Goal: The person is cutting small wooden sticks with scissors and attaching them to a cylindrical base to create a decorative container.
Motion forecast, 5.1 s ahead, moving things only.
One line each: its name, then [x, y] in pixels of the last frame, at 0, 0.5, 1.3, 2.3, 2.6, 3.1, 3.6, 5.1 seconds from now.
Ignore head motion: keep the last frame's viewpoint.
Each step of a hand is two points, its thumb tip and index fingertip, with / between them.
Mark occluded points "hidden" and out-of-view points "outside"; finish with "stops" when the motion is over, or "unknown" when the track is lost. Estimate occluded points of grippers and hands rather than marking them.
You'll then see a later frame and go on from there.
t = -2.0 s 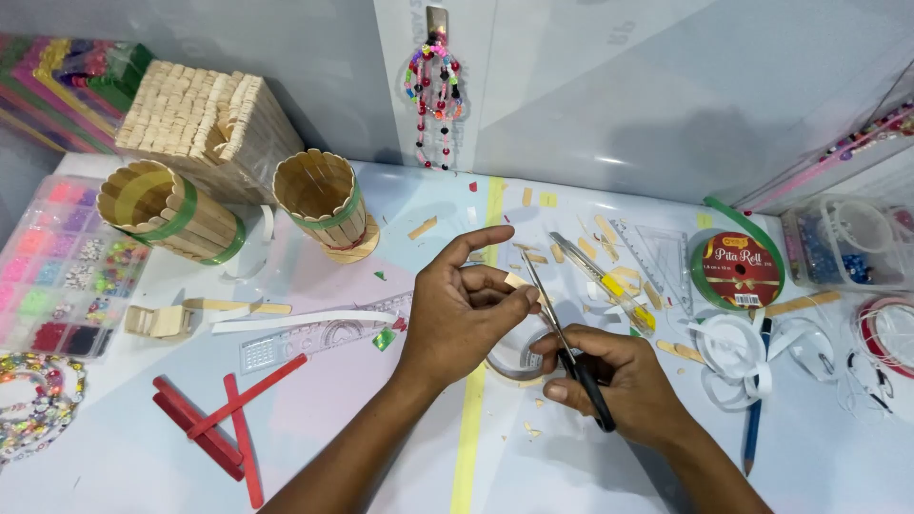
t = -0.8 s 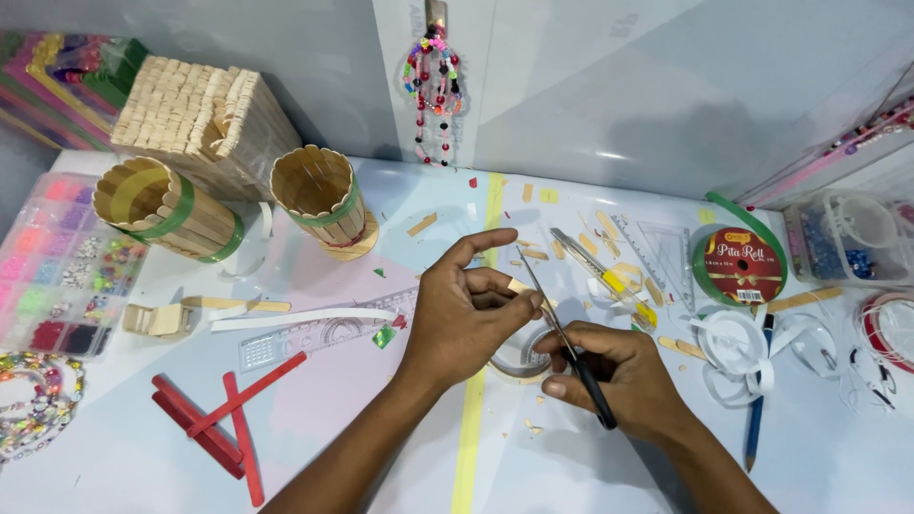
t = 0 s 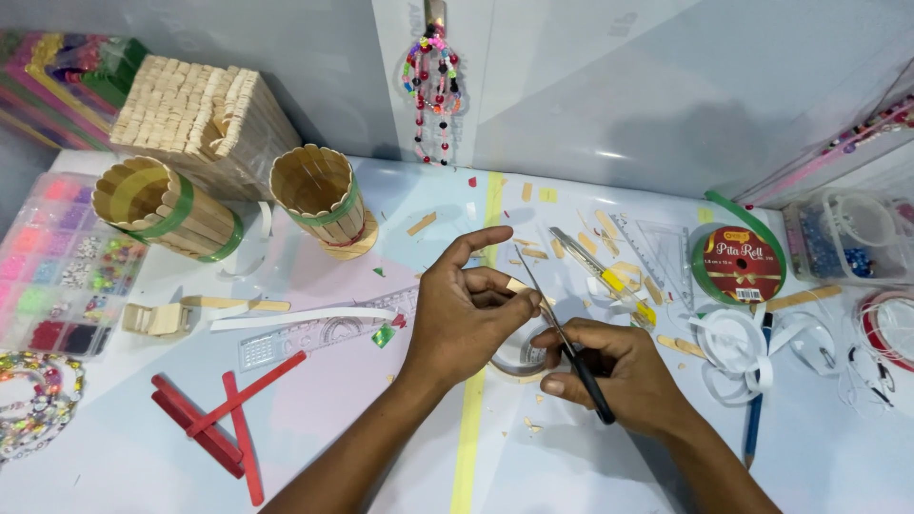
black-handled scissors: [561, 336] [561, 334] [585, 336] [578, 343] [577, 344] [576, 345] [574, 345] [646, 310]
small notched wooden stick piece: [520, 287] [520, 288] [527, 272] [541, 302] [544, 308] [543, 307] [542, 307] [581, 333]
left hand: [532, 295]/[514, 235] [535, 298]/[518, 243] [523, 277]/[524, 265] [529, 303]/[534, 298] [534, 310]/[539, 302] [533, 307]/[536, 304] [530, 308]/[535, 302] [566, 332]/[566, 327]
right hand: [543, 384]/[534, 347] [540, 383]/[535, 344] [572, 372]/[549, 352] [572, 394]/[547, 352] [571, 395]/[546, 352] [561, 390]/[541, 352] [560, 390]/[542, 352] [596, 345]/[612, 333]

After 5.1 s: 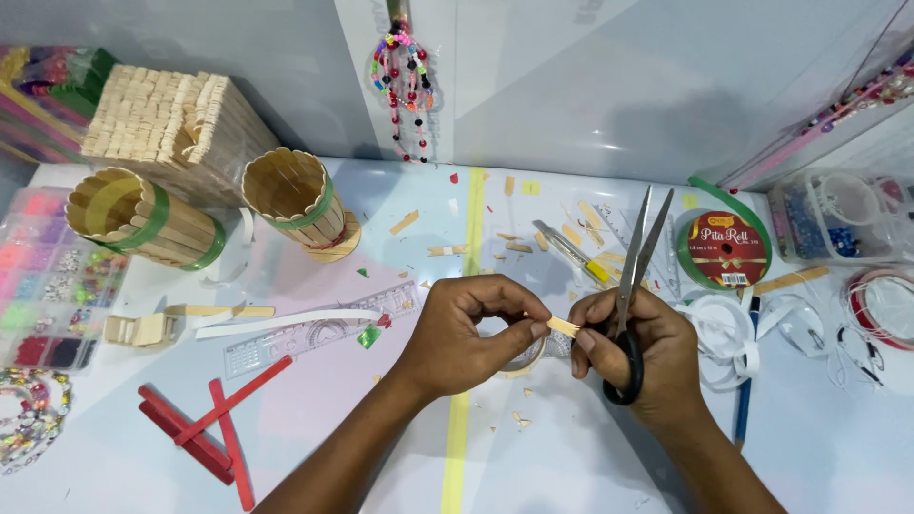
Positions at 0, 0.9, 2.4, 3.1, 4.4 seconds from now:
small notched wooden stick piece: [561, 326] [551, 322] [566, 332] [575, 339] [568, 349]
left hand: [545, 325]/[546, 319] [550, 325]/[556, 300] [563, 333]/[569, 327] [570, 343]/[566, 345] [565, 351]/[564, 338]

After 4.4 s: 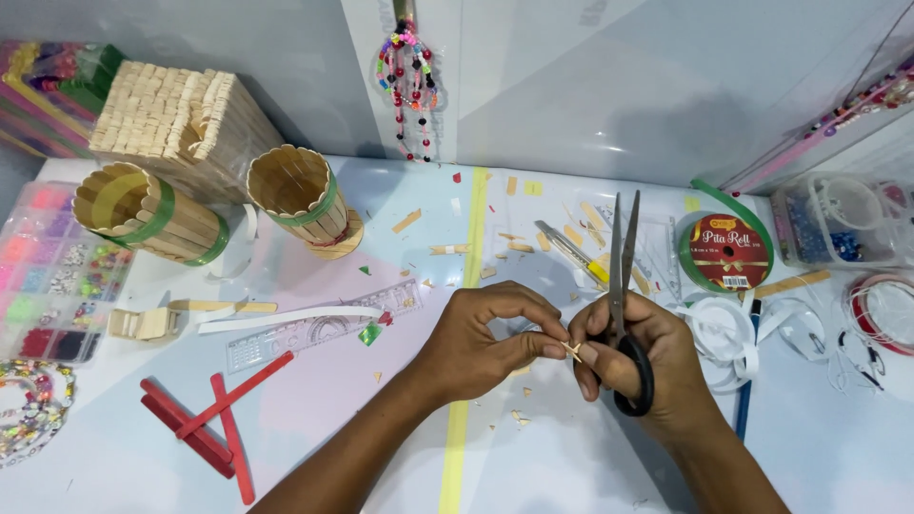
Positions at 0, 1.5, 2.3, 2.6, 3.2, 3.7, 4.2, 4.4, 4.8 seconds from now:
black-handled scissors: [618, 306] [574, 339] [564, 327] [570, 323] [630, 296] [644, 296] stops
small notched wooden stick piece: [568, 348] [554, 309] [550, 296] [540, 289] [548, 318] [559, 317] [573, 324] [581, 319] [563, 325]
left hand: [565, 350]/[564, 337] [549, 307]/[511, 283] [544, 295]/[518, 286] [532, 288]/[524, 273] [558, 320]/[548, 288] [533, 318]/[548, 335] [561, 347]/[551, 352] [541, 340]/[567, 329] [565, 332]/[567, 301]
right hand: [577, 350]/[593, 335] [568, 381]/[547, 384] [540, 357]/[554, 374] [553, 354]/[556, 372] [579, 321]/[595, 316] [598, 317]/[610, 313] [586, 321]/[603, 315] [592, 320]/[614, 311] [591, 323]/[607, 316]

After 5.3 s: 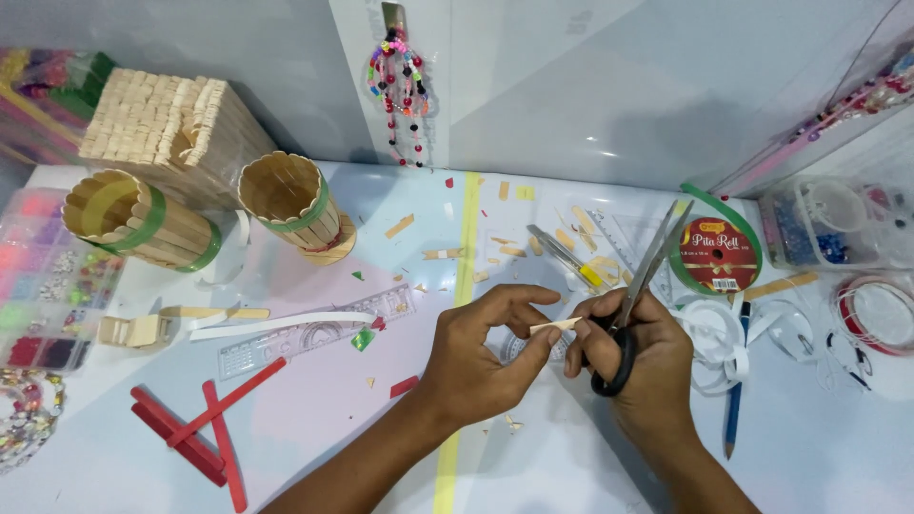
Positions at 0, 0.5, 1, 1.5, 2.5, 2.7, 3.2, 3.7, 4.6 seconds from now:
black-handled scissors: [628, 301] [605, 306] [619, 299] [605, 308] [545, 339] stops
small notched wooden stick piece: [554, 326] [546, 312] [566, 317] [556, 331] [524, 290] stops
left hand: [557, 334]/[553, 301] [546, 314]/[535, 268] [560, 327]/[564, 340] [555, 325]/[554, 331] [515, 280]/[512, 285] stops
right hand: [578, 322]/[599, 317] [555, 331]/[568, 324] [576, 323]/[584, 310] [554, 339]/[569, 323] [514, 377]/[527, 366] [515, 376]/[528, 364] [514, 375]/[528, 365] [514, 375]/[528, 363] [516, 370]/[536, 370]

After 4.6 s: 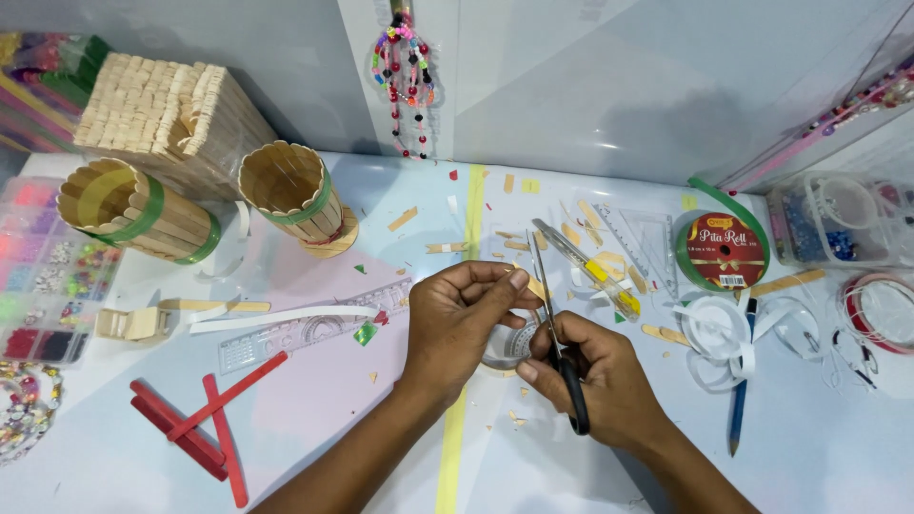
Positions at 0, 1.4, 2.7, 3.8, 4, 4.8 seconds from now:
black-handled scissors: [553, 330] [555, 330] [566, 328] [575, 371] [635, 323] [566, 342]
small notched wooden stick piece: [533, 284] [533, 286] [516, 266] [550, 308] [542, 291] [534, 297]
left hand: [522, 275]/[524, 281] [526, 279]/[525, 283] [504, 262]/[499, 263] [556, 306]/[553, 319] [537, 290]/[539, 295] [535, 297]/[535, 305]
right hand: [521, 367]/[541, 366] [521, 366]/[544, 363] [535, 370]/[540, 361] [578, 331]/[567, 350] [572, 332]/[593, 316] [541, 393]/[534, 359]

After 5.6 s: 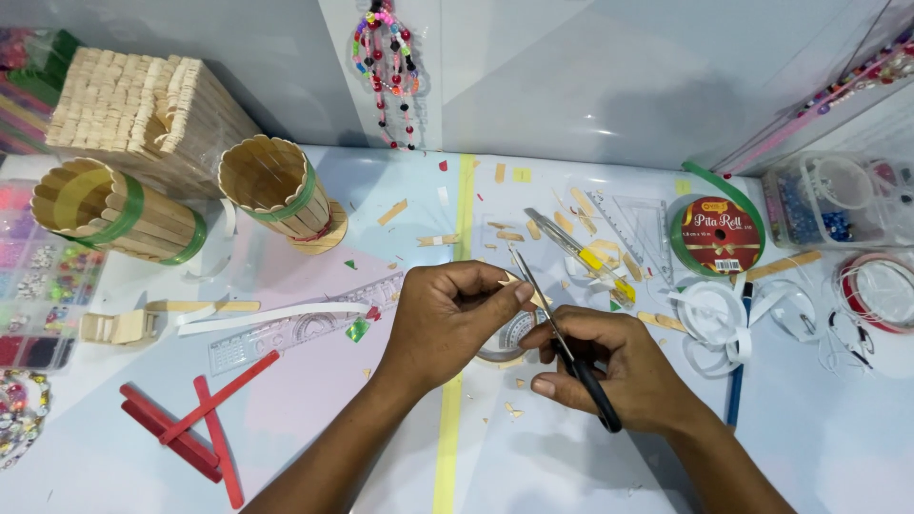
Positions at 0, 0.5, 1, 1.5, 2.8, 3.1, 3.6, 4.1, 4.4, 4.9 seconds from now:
black-handled scissors: [558, 336] [557, 336] [558, 336] [557, 334] [557, 332] [609, 293] [627, 290] [635, 294] [635, 296] [651, 308]
small notched wooden stick piece: [527, 291] [524, 292] [525, 290] [523, 289] [521, 283] [518, 279] [552, 308] [560, 314] [565, 323] [573, 326]
left hand: [526, 289]/[526, 298] [524, 288]/[525, 297] [524, 288]/[524, 293] [521, 286]/[523, 294] [517, 279]/[519, 287] [517, 275]/[515, 283] [547, 301]/[548, 308] [551, 307]/[557, 314] [556, 313]/[561, 309] [568, 326]/[567, 338]
right hand: [533, 386]/[523, 349] [533, 382]/[524, 350] [534, 382]/[528, 352] [532, 378]/[526, 351] [532, 385]/[525, 343] [561, 321]/[569, 312] [571, 320]/[592, 315] [575, 323]/[599, 321] [577, 330]/[599, 323] [584, 325]/[608, 329]

